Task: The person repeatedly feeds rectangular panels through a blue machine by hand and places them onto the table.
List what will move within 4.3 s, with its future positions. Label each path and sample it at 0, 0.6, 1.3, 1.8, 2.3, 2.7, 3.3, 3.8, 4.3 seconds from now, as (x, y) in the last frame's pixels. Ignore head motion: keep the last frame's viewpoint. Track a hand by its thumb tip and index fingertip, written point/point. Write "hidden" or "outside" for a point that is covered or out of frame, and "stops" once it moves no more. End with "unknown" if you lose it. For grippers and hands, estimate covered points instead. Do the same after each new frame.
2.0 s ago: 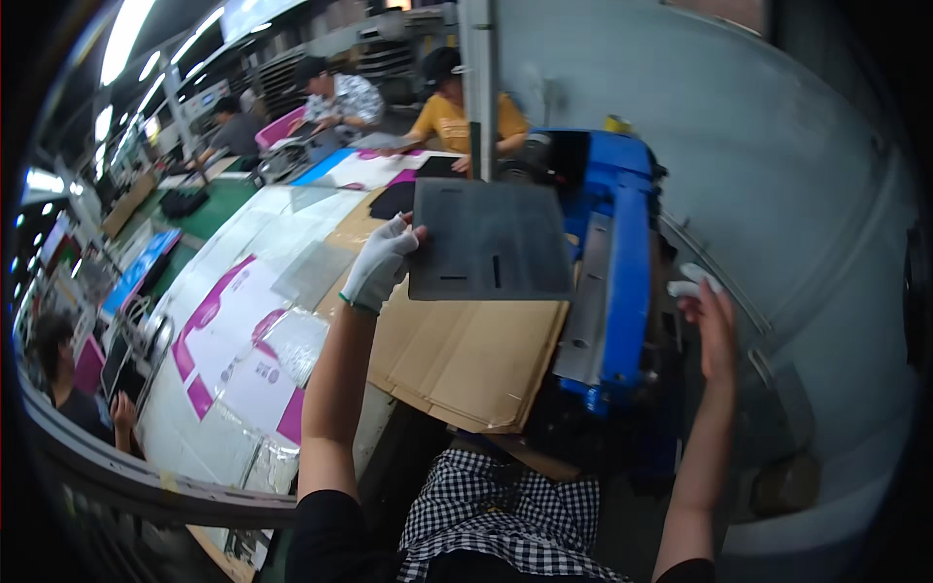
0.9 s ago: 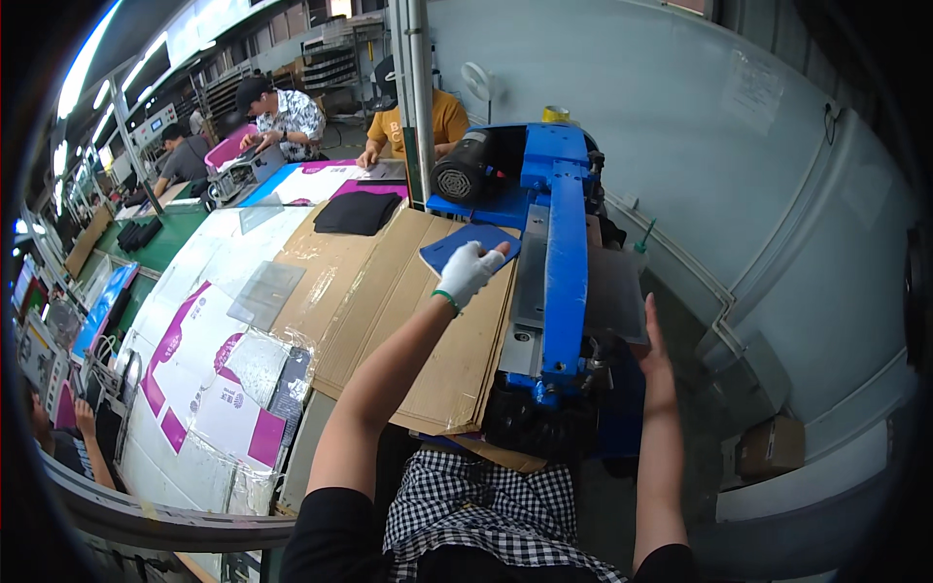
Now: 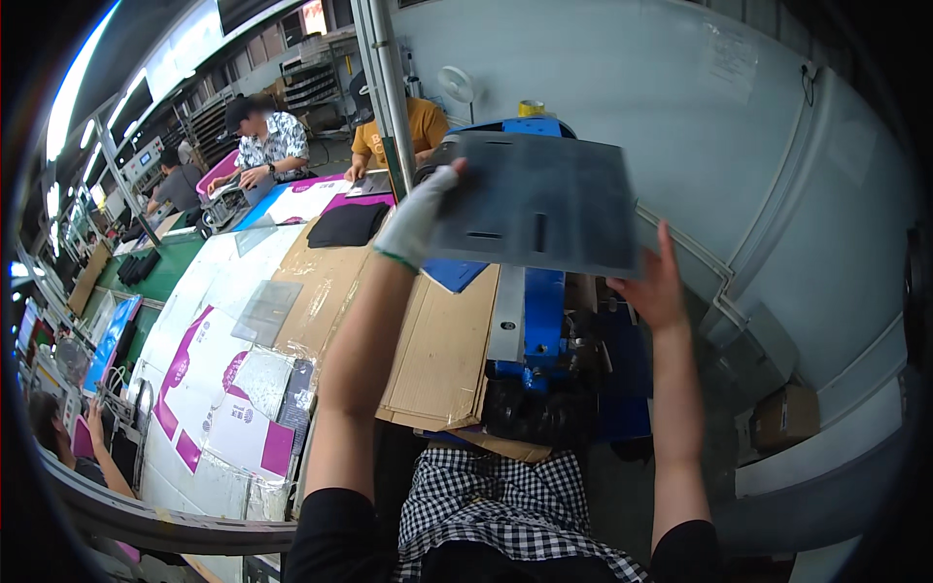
dark gray slotted panel: (536, 204) (644, 270) (491, 261) (195, 241) (178, 373) stops
translucent plastic sheet: (265, 312) (265, 312) (265, 312) (265, 312) (259, 310) (231, 267) (257, 241) stops
left hand: (457, 163)/(465, 169) (477, 200)/(505, 226) (465, 244)/(473, 256) (207, 250)/(201, 259) (244, 333)/(254, 343) (201, 270)/(216, 269) (448, 309)/(461, 320) (448, 345)/(457, 352) (296, 315)/(294, 317)
right hand: (649, 244)/(624, 227) (698, 267)/(683, 256) (664, 263)/(636, 261) (599, 288)/(589, 249) (597, 299)/(598, 261) (588, 308)/(595, 265) (558, 297)/(568, 299) (545, 293)/(554, 280) (563, 296)/(570, 279)

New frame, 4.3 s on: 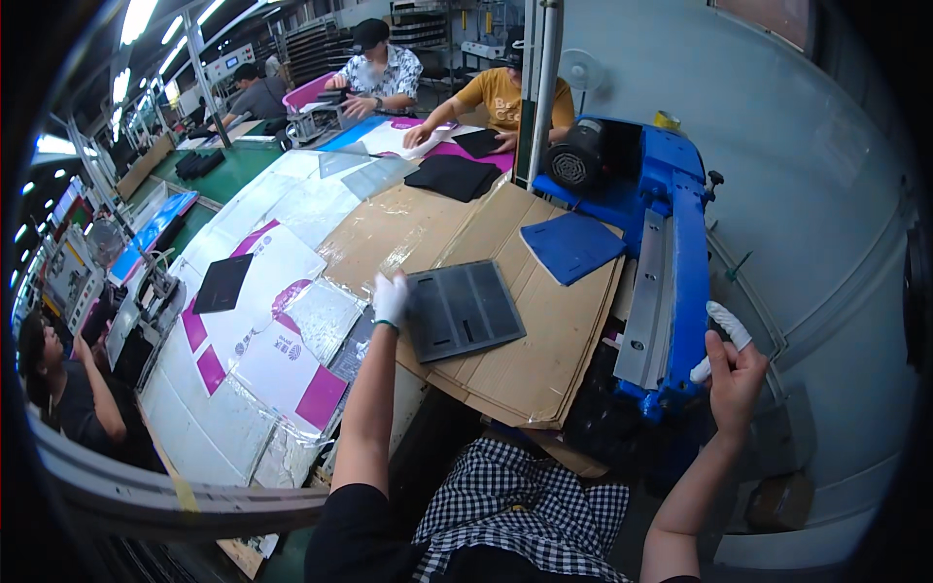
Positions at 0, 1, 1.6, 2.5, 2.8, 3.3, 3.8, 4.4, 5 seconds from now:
dark gray slotted panel: (461, 309) (517, 244) (786, 299) (778, 293) (738, 314) (646, 281) (583, 211) (776, 305) (663, 280)
left hand: (382, 257)/(377, 257) (443, 225)/(445, 221) (696, 215)/(698, 220) (681, 210)/(677, 243) (615, 214)/(625, 243) (614, 237)/(606, 261) (563, 180)/(568, 192) (680, 185)/(685, 223) (629, 239)/(618, 260)
right hand: (708, 335)/(713, 319) (779, 351)/(769, 334) (820, 339)/(810, 321) (815, 334)/(809, 316) (778, 336)/(769, 323) (738, 313)/(719, 309) (756, 310)/(742, 302) (813, 342)/(808, 329) (753, 330)/(721, 315)

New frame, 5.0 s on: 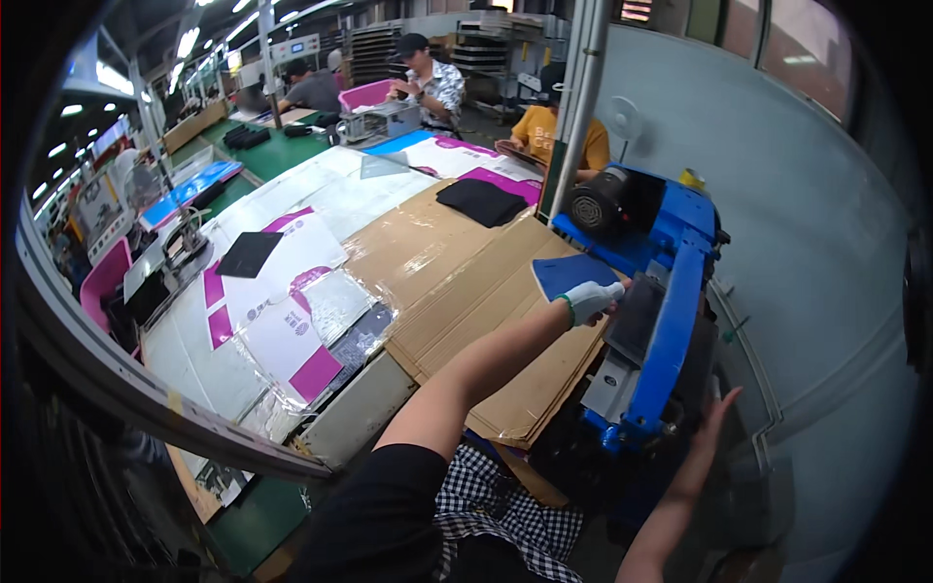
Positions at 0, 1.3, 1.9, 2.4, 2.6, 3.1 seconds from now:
dark gray slotted panel: (652, 325) (364, 152) stops
left hand: (624, 281)/(613, 301) (513, 270)/(508, 289) (540, 379)/(536, 384) stops
right hand: (738, 388)/(709, 369) (675, 376)/(690, 357) (683, 380)/(692, 365) stops

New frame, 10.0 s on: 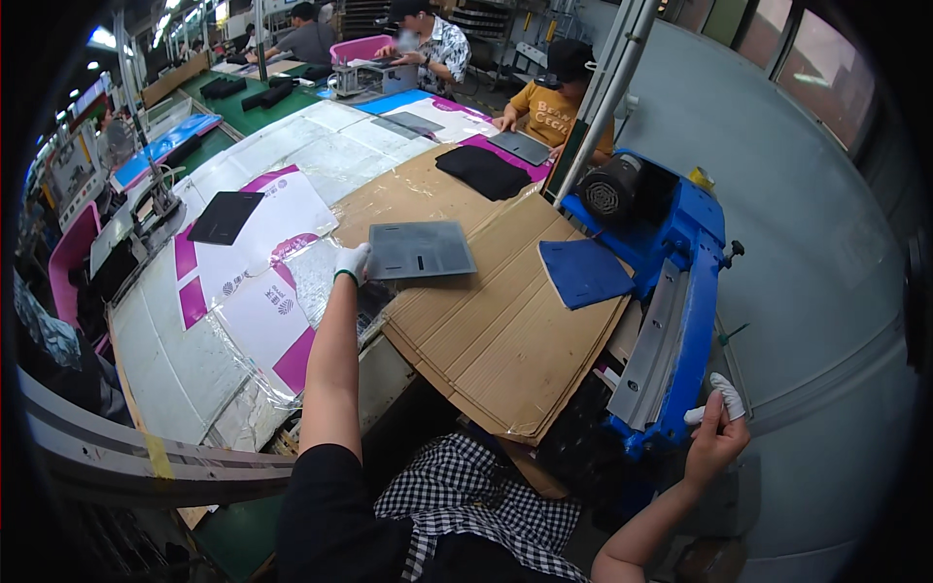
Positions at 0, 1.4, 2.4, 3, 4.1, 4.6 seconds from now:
dark gray slotted panel: (420, 249) (752, 392) (628, 306) (758, 351) (615, 299) (451, 139)
left hand: (374, 221)/(374, 220) (712, 268)/(697, 281) (612, 258)/(607, 275) (739, 259)/(734, 276) (607, 265)/(594, 274) (416, 166)/(415, 165)
right hand: (715, 396)/(716, 380) (776, 431)/(772, 412) (717, 399)/(704, 392) (800, 399)/(796, 378) (748, 406)/(726, 384) (706, 397)/(719, 371)

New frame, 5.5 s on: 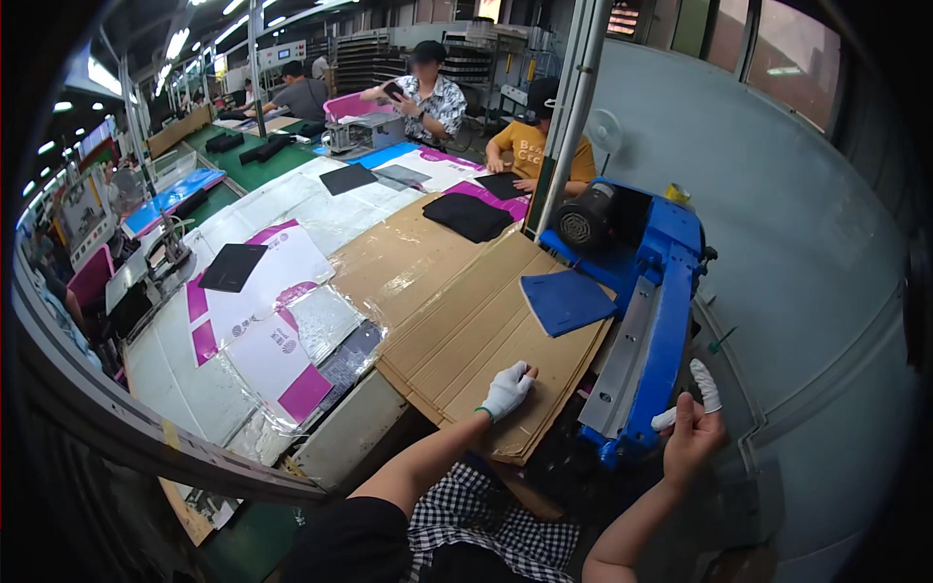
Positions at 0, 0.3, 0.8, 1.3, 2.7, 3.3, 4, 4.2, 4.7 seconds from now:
dark gray slotted panel: (503, 185) (503, 185) (503, 185) (503, 185) (459, 277) (470, 285) (756, 389) (739, 393) (682, 381)
right hand: (680, 395)/(694, 372) (679, 394)/(692, 371) (681, 394)/(694, 370) (683, 393)/(694, 373) (700, 416)/(714, 392) (702, 398)/(713, 363) (794, 437)/(798, 410) (783, 424)/(781, 404) (720, 385)/(700, 372)

